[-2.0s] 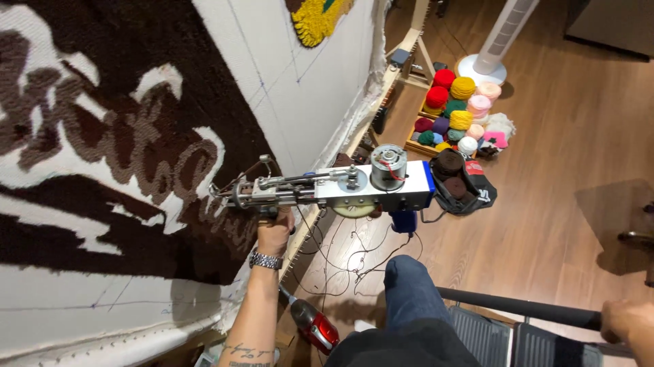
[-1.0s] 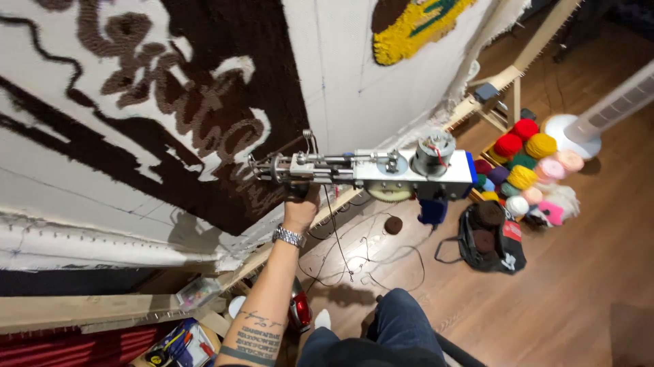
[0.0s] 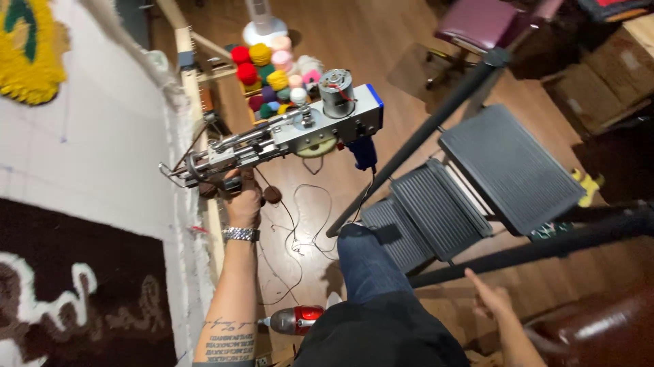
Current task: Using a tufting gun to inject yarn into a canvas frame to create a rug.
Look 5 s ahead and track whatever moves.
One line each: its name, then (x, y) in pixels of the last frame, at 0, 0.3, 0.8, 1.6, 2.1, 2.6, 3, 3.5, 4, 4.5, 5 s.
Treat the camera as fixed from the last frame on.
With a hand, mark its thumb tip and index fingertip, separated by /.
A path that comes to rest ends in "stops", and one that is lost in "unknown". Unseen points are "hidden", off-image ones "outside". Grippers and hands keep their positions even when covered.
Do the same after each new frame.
tufting gun: (291, 135) (288, 145) (283, 142) (268, 134) (214, 102) (123, 147) (72, 201) (37, 280) (44, 250) (76, 263) (115, 282)
brown yarn strand: (286, 212) (286, 212) (286, 212) (286, 212) (286, 212) (286, 212) (149, 318) (135, 362) (151, 343) (181, 317) (211, 328)
left hand: (249, 169)/(248, 171) (248, 175)/(242, 175) (243, 175)/(241, 176) (221, 162)/(224, 166) (180, 149)/(184, 155) (104, 231)/(107, 236) (66, 295)/(51, 302) (55, 344)/(48, 341) (55, 313)/(66, 300) (67, 321)/(100, 303) (113, 331)/(141, 318)
right hand: (465, 271)/(475, 295) (472, 254)/(476, 266) (470, 277)/(464, 293) (350, 145)/(341, 128) (264, 103)/(262, 95) (190, 130)/(187, 129) (148, 180)/(155, 181) (131, 265)/(148, 255) (138, 244)/(162, 231) (162, 238)/(147, 230) (187, 264)/(185, 265)

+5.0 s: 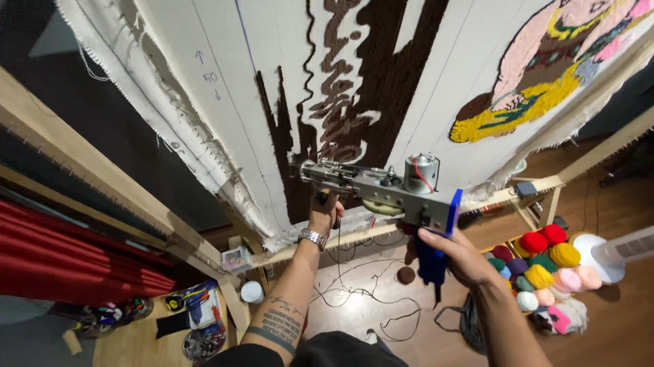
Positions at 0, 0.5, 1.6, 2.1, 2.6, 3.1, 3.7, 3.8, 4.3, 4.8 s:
tufting gun: (380, 191) (366, 214) (383, 203) (423, 170) (431, 161) (428, 160) (417, 151) (410, 147) (403, 138) (398, 134)
brown yarn strand: (339, 250) (328, 265) (332, 244) (365, 214) (361, 216) (359, 217) (350, 206) (351, 205) (350, 203) (348, 196)
left hand: (336, 191)/(340, 203) (328, 220)/(329, 218) (340, 199)/(338, 197) (368, 164)/(365, 152) (373, 162)/(372, 157) (372, 165)/(373, 165) (369, 153)/(364, 147) (366, 149)/(358, 141) (361, 143)/(355, 135) (355, 141)/(355, 133)
right hand: (421, 236)/(409, 232) (389, 252)/(396, 262) (403, 259)/(406, 257) (436, 236)/(436, 225) (454, 231)/(442, 215) (452, 229)/(445, 220) (430, 217)/(422, 204) (424, 214)/(417, 201) (415, 204)/(407, 189) (413, 200)/(406, 188)

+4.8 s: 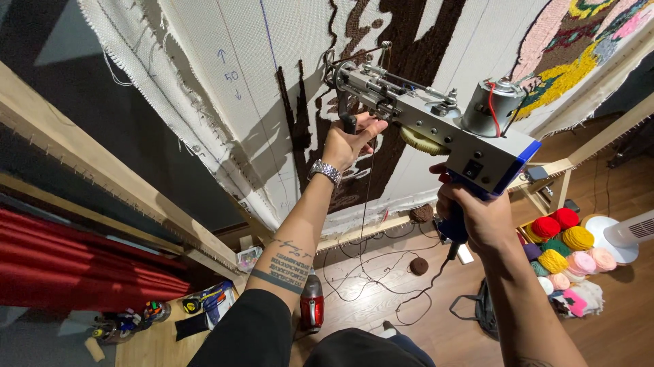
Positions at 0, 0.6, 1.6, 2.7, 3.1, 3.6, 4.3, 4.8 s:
tufting gun: (427, 117) (436, 120) (436, 118) (415, 115) (414, 117) (419, 128) (421, 127) (402, 120)
left hand: (378, 125)/(377, 118) (380, 127)/(376, 117) (381, 124)/(375, 113) (378, 118)/(369, 113) (375, 119)/(367, 115) (377, 126)/(370, 123) (379, 125)/(376, 128) (367, 123)/(358, 114)
right hand: (447, 186)/(438, 173) (455, 192)/(445, 176) (453, 189)/(444, 173) (426, 180)/(419, 174) (429, 183)/(423, 173) (434, 196)/(431, 183) (438, 196)/(435, 186) (422, 194)/(421, 184)

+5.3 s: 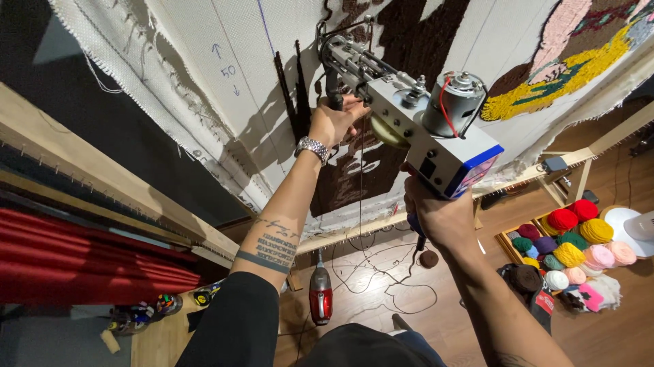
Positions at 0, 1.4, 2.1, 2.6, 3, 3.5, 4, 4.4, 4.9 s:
tufting gun: (401, 105) (431, 95) (435, 105) (438, 108) (443, 117) (451, 119) (439, 144) (433, 175) (423, 223)
brown yarn strand: (361, 173) (360, 177) (362, 192) (353, 193) (357, 197) (360, 199) (364, 205) (356, 226) (357, 251)
left hand: (367, 107)/(360, 99) (378, 106)/(384, 105) (382, 123)/(380, 126) (381, 133)/(379, 135) (379, 131)/(385, 139) (384, 134)/(389, 139) (374, 145)/(380, 143) (372, 174)/(373, 173) (367, 198)/(359, 208)
right hand: (407, 178)/(404, 173) (442, 174)/(436, 153) (450, 178)/(441, 156) (454, 184)/(444, 162) (464, 191)/(452, 169) (474, 194)/(466, 176) (508, 203)/(486, 187) (462, 148)/(476, 118) (392, 205)/(392, 177)

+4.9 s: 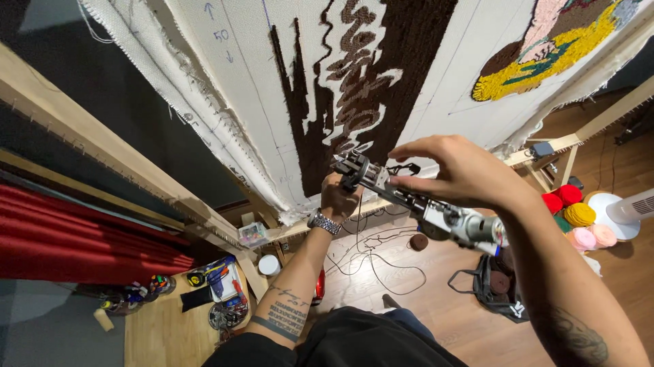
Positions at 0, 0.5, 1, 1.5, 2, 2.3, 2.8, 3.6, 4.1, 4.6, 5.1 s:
tufting gun: (419, 204) (415, 207) (408, 205) (405, 218) (409, 225) (405, 224) (396, 224) (380, 222) (384, 241) (377, 223) (369, 206)
brown yarn strand: (359, 219) (359, 219) (359, 219) (359, 219) (359, 219) (385, 200) (379, 198) (378, 165) (414, 176) (367, 210) (323, 212)
left hand: (364, 181)/(356, 191) (354, 183)/(356, 186) (345, 179)/(348, 186) (345, 184)/(345, 184) (353, 197)/(348, 201) (353, 207)/(345, 211) (347, 212)/(339, 212) (332, 215)/(331, 213) (340, 225)/(342, 217) (333, 234)/(330, 226) (330, 224)/(330, 223)
right hand: (394, 184)/(393, 157) (525, 190)/(454, 189) (431, 256)/(430, 246) (448, 263)/(444, 254) (441, 188)/(429, 170) (401, 211)/(389, 188) (384, 199)/(386, 193) (401, 118)/(398, 109) (461, 122)/(456, 120) (420, 166)/(412, 177) (439, 162)/(411, 181)

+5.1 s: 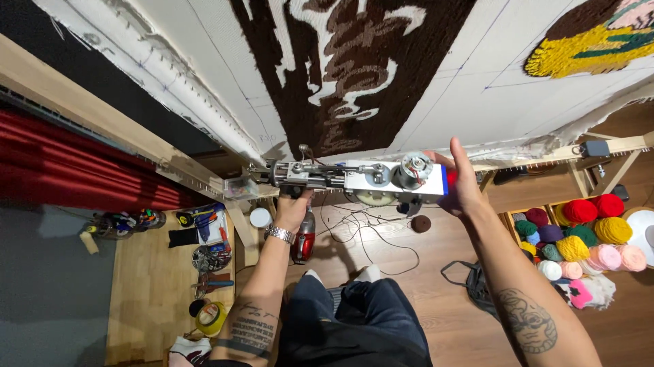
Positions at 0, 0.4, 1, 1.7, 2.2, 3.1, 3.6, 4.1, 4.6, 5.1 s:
tufting gun: (358, 178) (351, 182) (337, 209) (351, 211) (346, 208) (365, 248) (370, 248) (379, 238) (370, 240) (363, 253)
brown yarn strand: (327, 165) (327, 165) (327, 165) (327, 165) (327, 165) (363, 198) (368, 210) (358, 213) stops
red-handled yarn threader: (395, 172) (395, 172) (395, 172) (395, 172) (395, 172) (395, 172) (395, 172) (395, 172) (401, 180) (413, 191)
left hand: (312, 190)/(313, 189) (310, 197)/(309, 196) (303, 224)/(302, 224) (315, 226)/(317, 226) (311, 224)/(314, 227) (323, 235)/(323, 230) (327, 231)/(328, 223) (340, 219)/(338, 225) (327, 218)/(329, 218) (342, 207)/(340, 209)
right hand: (455, 139)/(413, 158) (434, 159)/(395, 170) (414, 192)/(389, 194) (404, 237)/(397, 215) (410, 223)/(388, 210) (371, 209)/(371, 207) (396, 206)/(390, 203) (441, 168)/(440, 169) (437, 159)/(438, 160) (444, 162)/(444, 160)

